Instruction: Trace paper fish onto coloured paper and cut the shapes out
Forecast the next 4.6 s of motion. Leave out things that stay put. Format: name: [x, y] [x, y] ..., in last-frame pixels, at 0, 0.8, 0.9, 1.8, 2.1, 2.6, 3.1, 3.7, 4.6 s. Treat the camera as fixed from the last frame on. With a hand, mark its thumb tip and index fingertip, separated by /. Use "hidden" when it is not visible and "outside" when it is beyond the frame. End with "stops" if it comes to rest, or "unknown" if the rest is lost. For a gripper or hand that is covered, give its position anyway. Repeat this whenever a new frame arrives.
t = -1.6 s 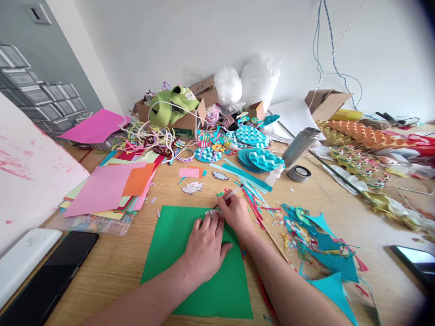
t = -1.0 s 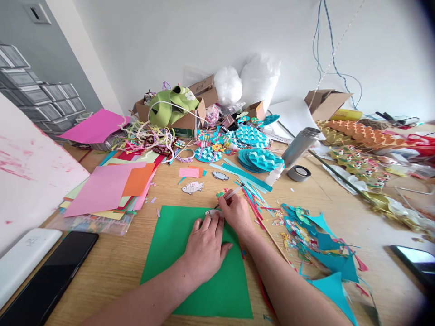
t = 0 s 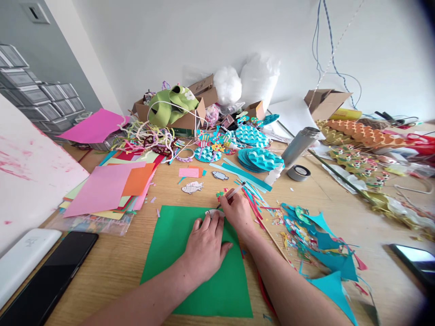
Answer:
pen with a black grip: [230, 197] [232, 197] [232, 197] [232, 196] [232, 197] [233, 197] [226, 198] [225, 198] [244, 201]
right hand: [223, 197]/[225, 203] [225, 197]/[227, 202] [225, 197]/[227, 202] [226, 197]/[226, 202] [225, 197]/[226, 202] [226, 197]/[228, 203] [219, 197]/[220, 203] [219, 198]/[220, 203] [233, 196]/[235, 202]

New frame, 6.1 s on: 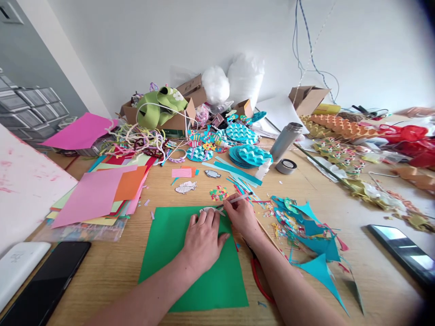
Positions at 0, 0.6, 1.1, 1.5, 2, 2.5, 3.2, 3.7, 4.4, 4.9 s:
right hand: [224, 201]/[226, 205] [226, 202]/[227, 205] [226, 204]/[226, 206] [228, 203]/[228, 206] [228, 202]/[229, 205] [229, 202]/[229, 204] [232, 201]/[231, 204] stops

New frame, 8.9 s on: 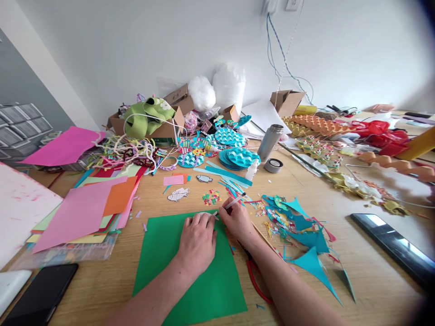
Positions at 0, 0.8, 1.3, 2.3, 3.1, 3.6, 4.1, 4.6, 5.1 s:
pen with a black grip: [230, 205] [229, 204] [228, 205] [231, 204] [231, 204] [234, 203] [242, 194] [235, 209] [229, 213]
left hand: [215, 231]/[217, 219] [216, 231]/[216, 219] [217, 232]/[218, 219] [217, 232]/[217, 220] [216, 232]/[217, 219] [216, 232]/[217, 221] [208, 230]/[214, 214] [202, 225]/[211, 219] [202, 223]/[210, 219]
right hand: [222, 209]/[223, 212] [223, 209]/[224, 213] [223, 210]/[225, 213] [225, 212]/[227, 215] [224, 212]/[227, 215] [226, 209]/[228, 212] [232, 196]/[235, 198] [226, 211]/[226, 212] [221, 215]/[222, 218]

